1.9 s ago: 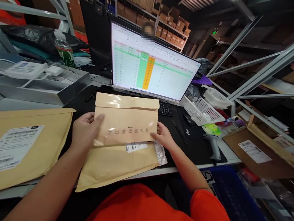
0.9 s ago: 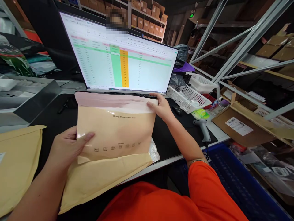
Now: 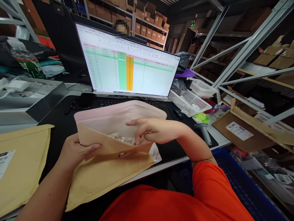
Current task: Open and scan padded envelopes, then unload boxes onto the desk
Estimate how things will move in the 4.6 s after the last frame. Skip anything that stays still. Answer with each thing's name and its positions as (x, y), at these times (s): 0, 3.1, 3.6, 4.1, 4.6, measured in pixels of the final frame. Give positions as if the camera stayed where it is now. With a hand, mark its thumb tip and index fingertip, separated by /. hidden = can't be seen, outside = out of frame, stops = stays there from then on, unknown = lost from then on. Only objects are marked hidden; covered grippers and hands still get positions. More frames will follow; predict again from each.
bunch of white sachets: (123, 139) hidden hidden hidden (145, 89)
left hand: (102, 143)/(95, 141) (105, 156)/(108, 154) (106, 159)/(111, 153) unknown
right hand: (144, 137)/(140, 148) (130, 142)/(129, 145) (127, 152)/(120, 156) unknown

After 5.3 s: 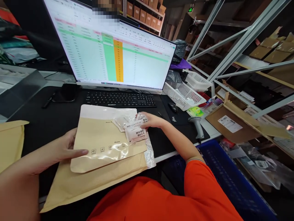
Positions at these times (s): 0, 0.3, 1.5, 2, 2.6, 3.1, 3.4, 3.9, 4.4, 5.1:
glossy tan flap pouch: (108, 139) (99, 135) stops
bunch of white sachets: (132, 128) (134, 129) (122, 127) (122, 120) (123, 125) (122, 127) (125, 131) (121, 129) (124, 134) (129, 151)
gray handheld barcode scanner: (198, 125) (198, 125) (198, 125) (198, 125) (198, 125) (196, 126) (184, 122) (147, 131) (145, 128) (141, 117)
right hand: (141, 128)/(135, 116) (150, 116)/(149, 111) (148, 128)/(139, 121) (149, 115)/(148, 122) (168, 120)/(168, 119) (192, 125)/(192, 126) (180, 130)/(179, 127) (152, 144)/(148, 141) (147, 143)/(147, 140) (139, 125)/(140, 121)

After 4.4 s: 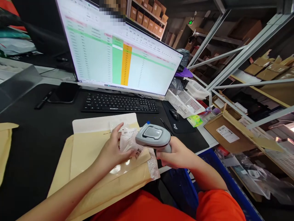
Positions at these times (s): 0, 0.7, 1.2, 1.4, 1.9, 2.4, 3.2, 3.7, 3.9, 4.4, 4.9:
bunch of white sachets: (129, 142) (133, 161) (133, 161) (133, 161) (133, 161) (133, 161) (133, 161) (133, 161) (133, 161) (129, 162) (122, 148)
single white sachet: hidden (119, 127) (124, 124) (116, 121) (116, 123) (118, 129) stops
gray handheld barcode scanner: (155, 139) (149, 126) (149, 121) (148, 121) (147, 130) (151, 130) (185, 130) (190, 133) (192, 134) (195, 140) (195, 140)
left hand: (134, 149)/(123, 125) (126, 144)/(125, 134) (119, 133)/(118, 125) (113, 126)/(113, 124) (111, 123)/(111, 122) (113, 128)/(113, 126) (114, 126)/(113, 125) (114, 126)/(114, 125) (114, 127)/(113, 126) (113, 127)/(116, 124) (118, 129)/(117, 125)
right hand: (157, 155)/(156, 152) (147, 134)/(146, 129) (146, 129)/(145, 125) (145, 131)/(146, 128) (148, 142)/(144, 138) (153, 142)/(148, 139) (181, 131)/(181, 131) unknown

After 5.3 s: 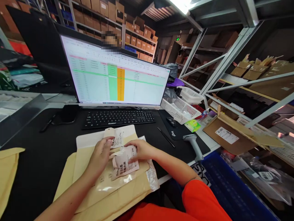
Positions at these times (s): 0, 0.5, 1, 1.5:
bunch of white sachets: (124, 160) (126, 139) (126, 146) (76, 130)
single white sachet: (114, 138) (118, 131) hidden hidden
left hand: (110, 138)/(114, 138) (122, 151)/(117, 136) (130, 152)/(123, 142) (81, 136)/(69, 130)
right hand: (128, 165)/(124, 147) (136, 143)/(134, 143) (131, 144)/(134, 136) (136, 152)/(139, 144)

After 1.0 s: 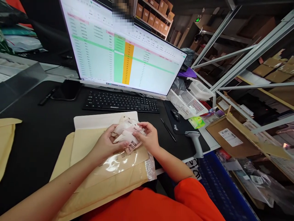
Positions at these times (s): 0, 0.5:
bunch of white sachets: (127, 134) (73, 109)
left hand: (131, 141)/(124, 129) (79, 117)/(65, 107)
right hand: (133, 133)/(136, 124) (136, 140)/(139, 133)

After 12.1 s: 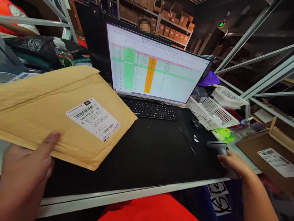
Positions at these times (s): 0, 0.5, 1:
gray handheld barcode scanner: (221, 152) (161, 135) (192, 134)
yellow padded envelope with shipping label: hidden (93, 126) (99, 133)
right hand: (216, 154)/(221, 155) (160, 153)/(155, 145) (190, 144)/(190, 136)

